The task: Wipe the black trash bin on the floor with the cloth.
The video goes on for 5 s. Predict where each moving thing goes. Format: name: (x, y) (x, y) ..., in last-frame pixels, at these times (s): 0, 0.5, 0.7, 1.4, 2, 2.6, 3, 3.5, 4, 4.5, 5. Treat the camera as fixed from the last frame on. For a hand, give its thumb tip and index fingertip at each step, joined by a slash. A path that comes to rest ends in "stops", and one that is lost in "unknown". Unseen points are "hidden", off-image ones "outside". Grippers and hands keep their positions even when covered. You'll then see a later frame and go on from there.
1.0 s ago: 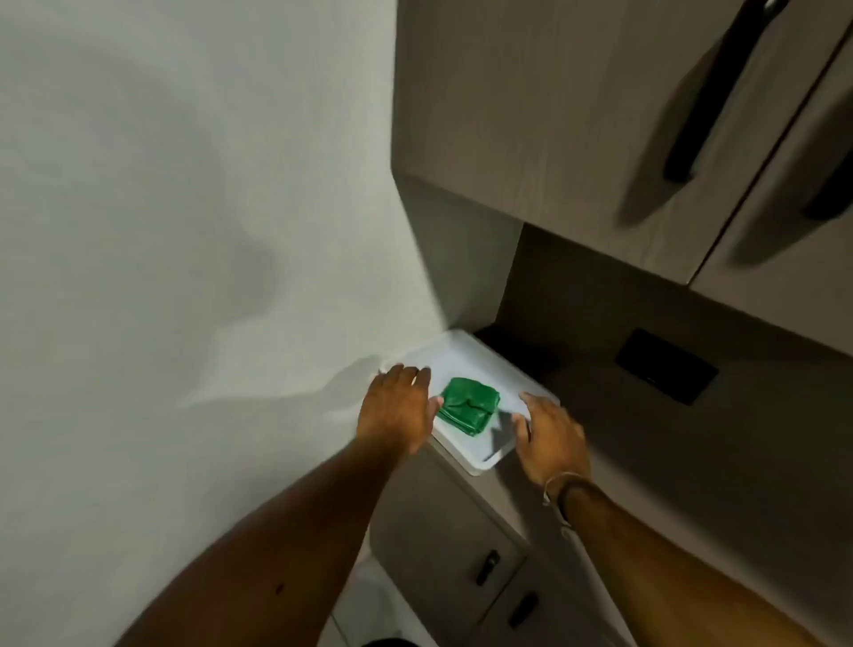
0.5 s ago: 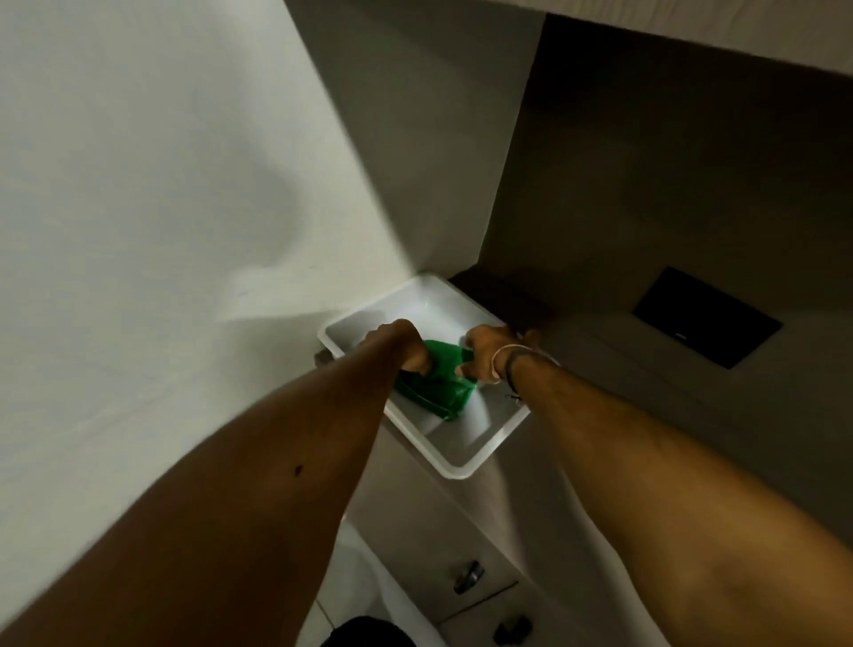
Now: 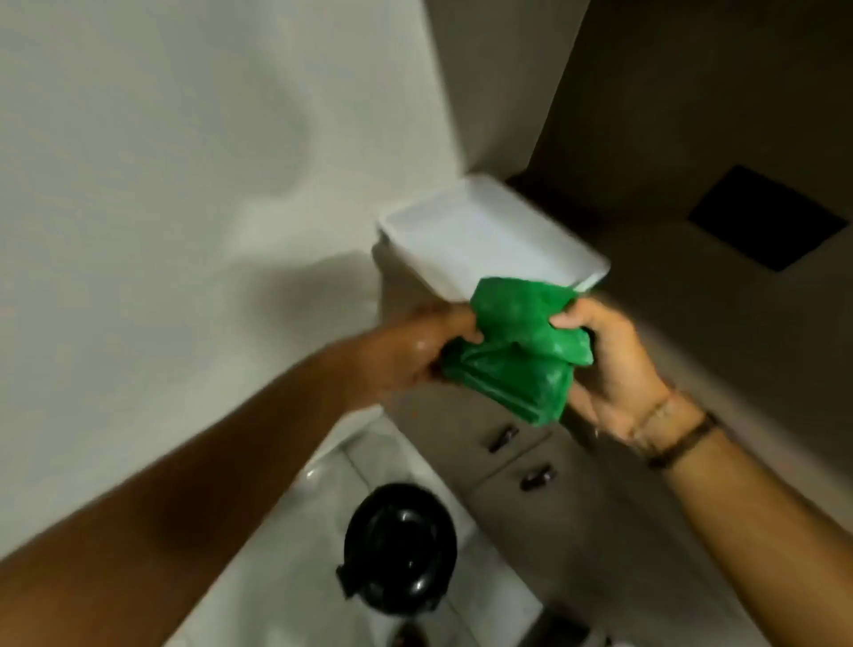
green cloth: (520, 350) outside outside (353, 537) (411, 513) (420, 606) (400, 639) (389, 499) (440, 527) (416, 604) (423, 539)
left hand: (477, 345)/(495, 334) outside outside/(335, 633) (375, 627)/(340, 545) (380, 631)/(350, 537) (379, 630)/(346, 537) stops
right hand: (550, 327)/(495, 311) outside outside (354, 557)/(344, 529) (400, 515)/(403, 500) (407, 606)/(424, 585) (404, 621)/(398, 615) (387, 504)/(393, 495) (432, 517)/(446, 515) (406, 612)/(423, 598) (418, 536)/(428, 522)

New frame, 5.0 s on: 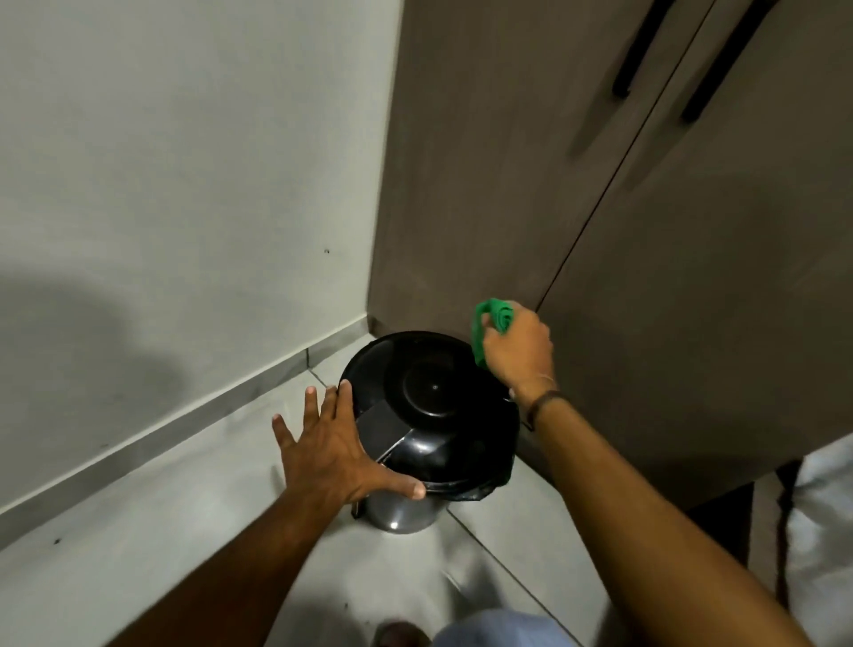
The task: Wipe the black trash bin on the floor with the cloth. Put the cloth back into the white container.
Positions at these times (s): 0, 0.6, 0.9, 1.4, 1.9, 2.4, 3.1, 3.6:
green cloth: (490, 324) (457, 427) (457, 341) (390, 409) (469, 478) (510, 430) (607, 37) outside
left hand: (426, 489)/(342, 379) (424, 487)/(340, 379) (421, 485)/(342, 376) (416, 470)/(342, 378) (416, 483)/(342, 376) (412, 467)/(347, 370) (417, 369)/(392, 347) outside
right hand: (482, 321)/(489, 315) (460, 465)/(435, 409) (448, 349)/(449, 332) (360, 442)/(353, 405) (460, 517)/(444, 458) (499, 432)/(499, 401) unknown

